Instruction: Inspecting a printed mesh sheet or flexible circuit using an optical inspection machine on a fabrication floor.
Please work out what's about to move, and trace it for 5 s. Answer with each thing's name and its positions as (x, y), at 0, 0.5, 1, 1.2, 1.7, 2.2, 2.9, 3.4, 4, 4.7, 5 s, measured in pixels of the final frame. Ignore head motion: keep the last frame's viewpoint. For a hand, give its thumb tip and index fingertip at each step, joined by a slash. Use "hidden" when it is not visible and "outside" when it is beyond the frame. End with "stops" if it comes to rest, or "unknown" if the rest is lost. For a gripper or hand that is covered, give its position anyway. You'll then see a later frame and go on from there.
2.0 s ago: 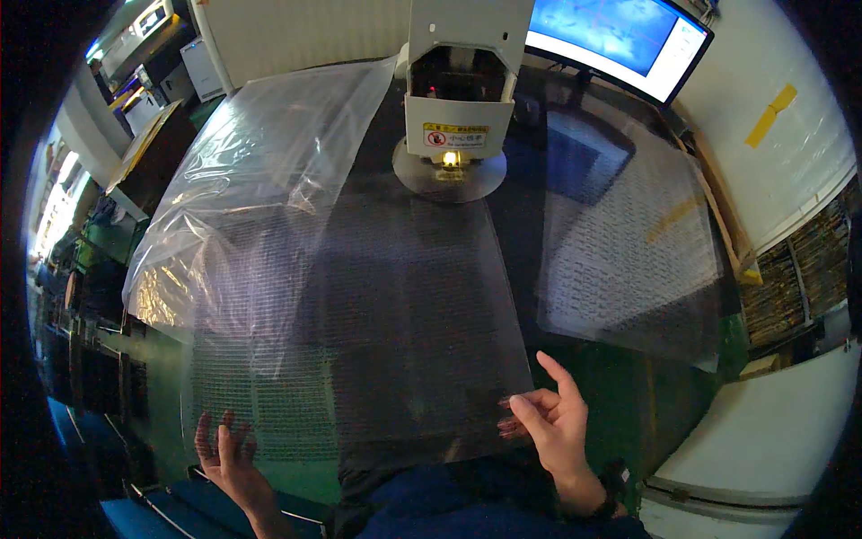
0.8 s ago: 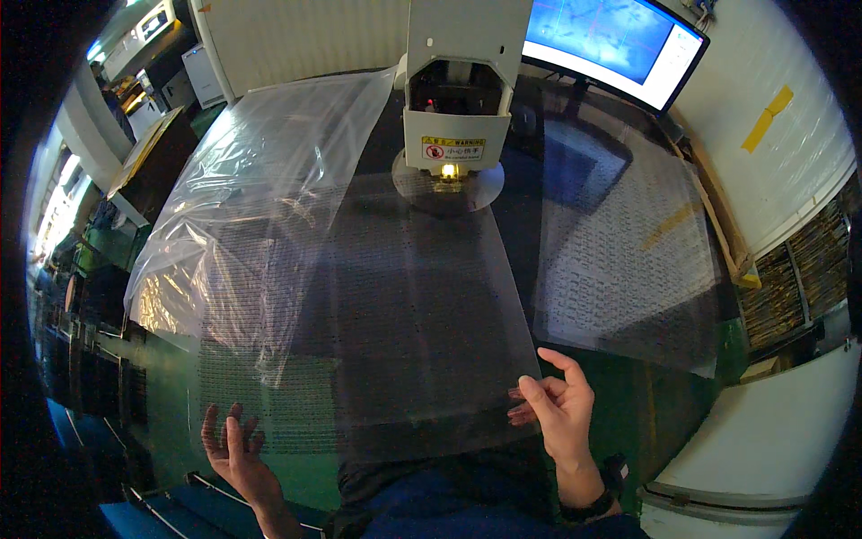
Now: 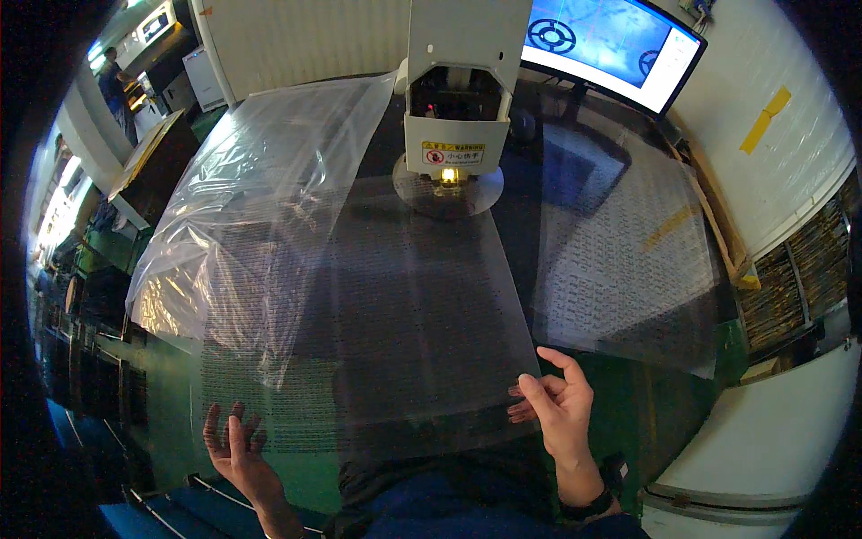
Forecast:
translucent printed mesh sheets: (361, 319) (359, 320) (360, 320) (360, 321) (358, 321) (349, 342) (359, 315) (360, 307) (361, 305) (360, 303) (370, 337)
left hand: (229, 421)/(214, 407) (230, 420)/(215, 407) (228, 415)/(224, 407) (229, 416)/(226, 407) (228, 414)/(232, 408) (224, 446)/(212, 433) (236, 420)/(217, 400) (237, 414)/(219, 393) (238, 408)/(218, 390) (239, 412)/(227, 392) (234, 434)/(237, 426)
right hand: (527, 380)/(539, 351) (526, 379)/(537, 352) (525, 379)/(537, 350) (525, 379)/(536, 350) (522, 390)/(534, 353) (498, 445)/(487, 436) (530, 382)/(528, 362) (531, 374)/(529, 353) (532, 369)/(530, 348) (531, 368)/(529, 346) (514, 401)/(504, 373)

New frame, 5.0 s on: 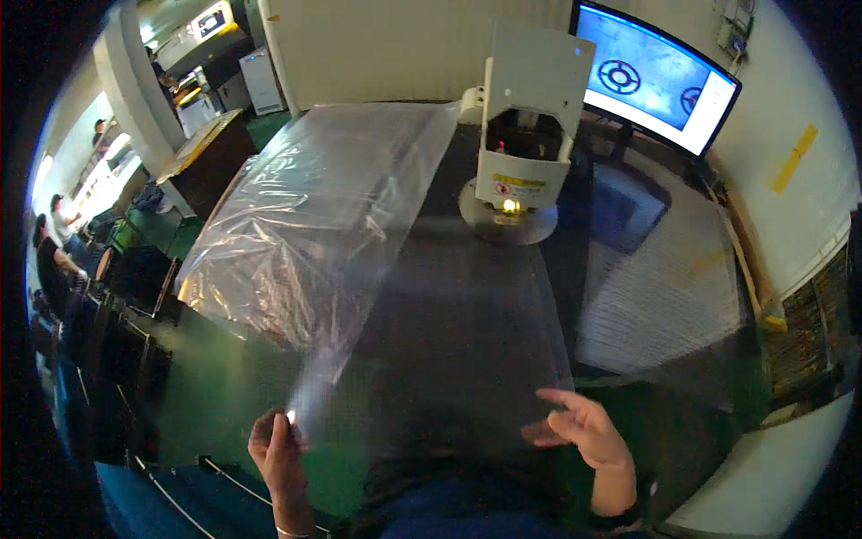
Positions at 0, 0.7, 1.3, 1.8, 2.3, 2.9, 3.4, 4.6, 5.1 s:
translucent printed mesh sheets: (428, 344) (554, 382) (586, 358) (585, 345) stops
left hand: (276, 419)/(279, 412) (385, 450)/(380, 452) (427, 392)/(421, 412) (428, 373)/(424, 395) (424, 367)/(422, 393) (423, 365)/(421, 391) (430, 382)/(428, 398) (445, 393)/(442, 399) (442, 388)/(439, 396)
right hand: (552, 412)/(544, 388) (686, 433)/(699, 399) (701, 420)/(708, 391) (702, 407)/(709, 380) (703, 401)/(710, 376) (702, 401)/(710, 375) (703, 400)/(710, 375) (697, 420)/(714, 376) (695, 416)/(714, 370)

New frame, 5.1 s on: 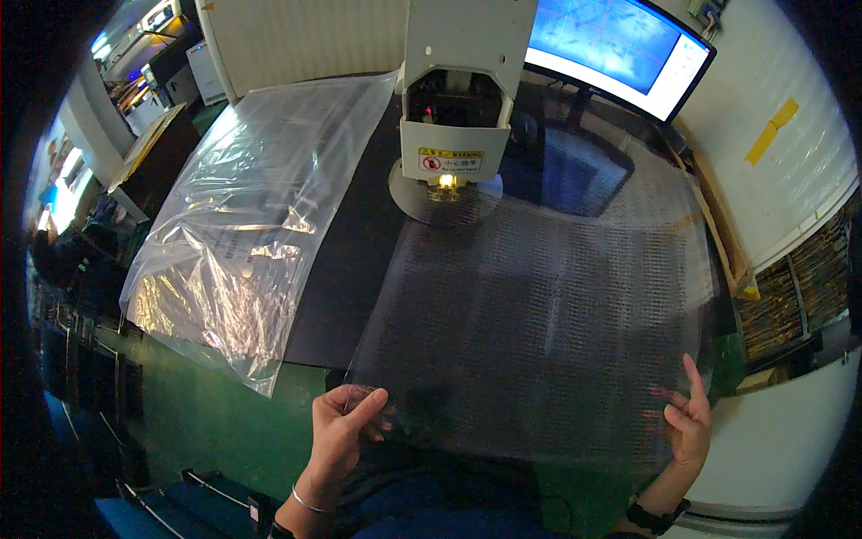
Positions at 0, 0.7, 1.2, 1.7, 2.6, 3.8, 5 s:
translucent printed mesh sheets: (536, 334) (537, 333) (526, 322) (531, 288) (274, 289) (324, 356) (351, 335)
left hand: (382, 395)/(380, 402) (380, 393)/(381, 399) (340, 386)/(346, 383) (310, 393)/(228, 320) (176, 416)/(168, 397) (218, 451)/(215, 439) (230, 442)/(220, 430)
right hand: (669, 410)/(689, 357) (669, 413)/(686, 358) (675, 404)/(685, 354) (696, 352)/(687, 331) (574, 413)/(576, 372) (483, 438)/(495, 410) (515, 397)/(542, 353)

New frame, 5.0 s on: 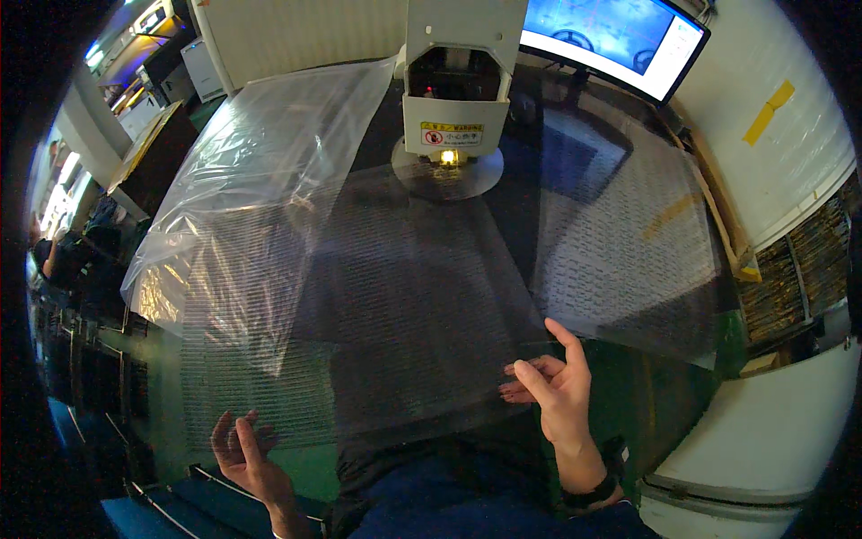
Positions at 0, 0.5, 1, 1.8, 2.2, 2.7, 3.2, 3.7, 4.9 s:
translucent printed mesh sheets: (357, 307) (358, 307) (355, 307) (338, 336) (349, 324) (360, 315) (361, 314) (361, 314) (330, 325)
left hand: (236, 424)/(225, 413) (237, 424)/(228, 413) (239, 423)/(229, 414) (233, 428)/(225, 417) (252, 423)/(243, 416) (265, 418)/(256, 409) (267, 415)/(257, 408) (268, 416)/(259, 407) (368, 441)/(386, 447)

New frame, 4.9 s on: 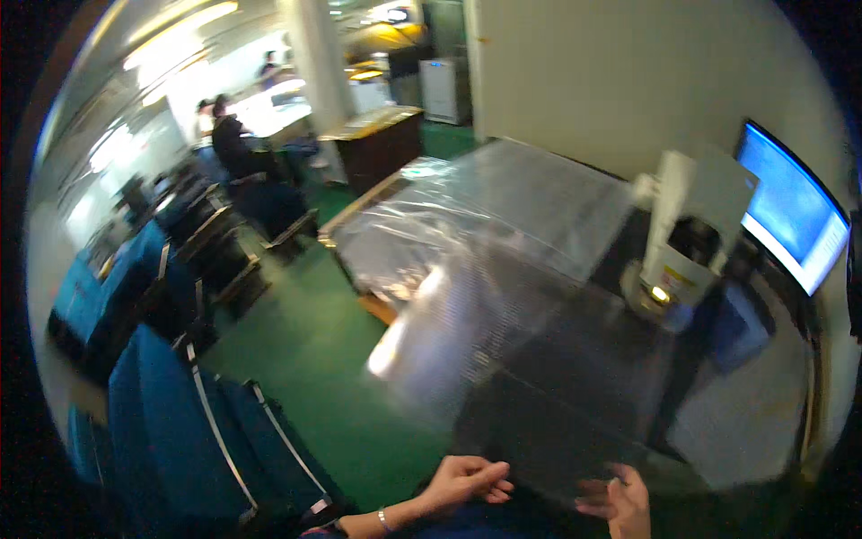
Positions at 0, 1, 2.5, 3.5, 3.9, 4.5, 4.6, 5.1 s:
translucent printed mesh sheets: (532, 371) (665, 449) (678, 420) stops
left hand: (502, 467)/(504, 480) (524, 461)/(507, 474) (549, 427)/(534, 450) (548, 426)/(534, 447) (550, 427)/(538, 447) (551, 441)/(543, 450) (552, 440)/(544, 449) (556, 431)/(549, 440)
right hand: (613, 480)/(602, 474) (723, 538)/(734, 522) (732, 517)/(738, 505) (733, 515)/(739, 502) (732, 516)/(740, 501) (716, 538)/(738, 514) (717, 538)/(738, 513) (723, 527)/(740, 505)

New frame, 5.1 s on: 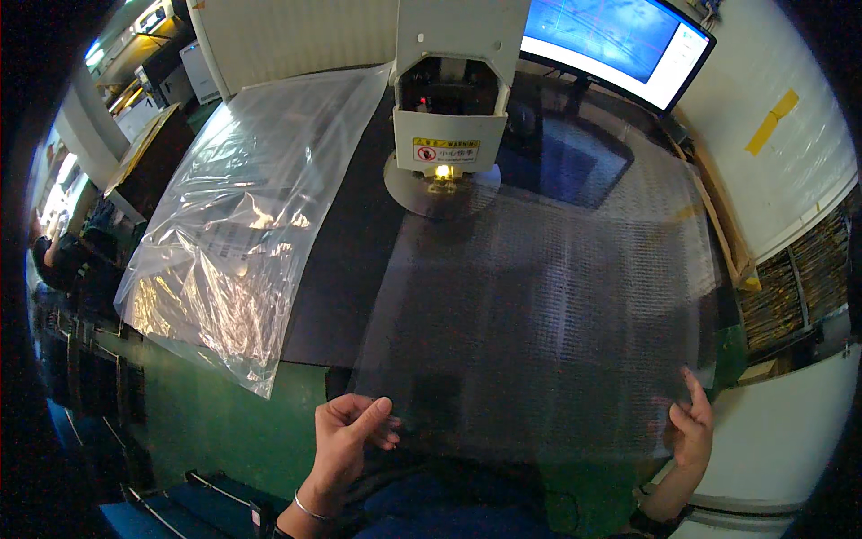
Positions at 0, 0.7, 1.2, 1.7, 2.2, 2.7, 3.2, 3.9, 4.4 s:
left hand: (384, 403)/(386, 413) (379, 401)/(380, 411) (377, 394)/(378, 408) (376, 390)/(375, 405) (377, 389)/(376, 405) (383, 401)/(383, 412) (387, 397)/(386, 408) (385, 393)/(386, 402) (322, 384)/(356, 392)

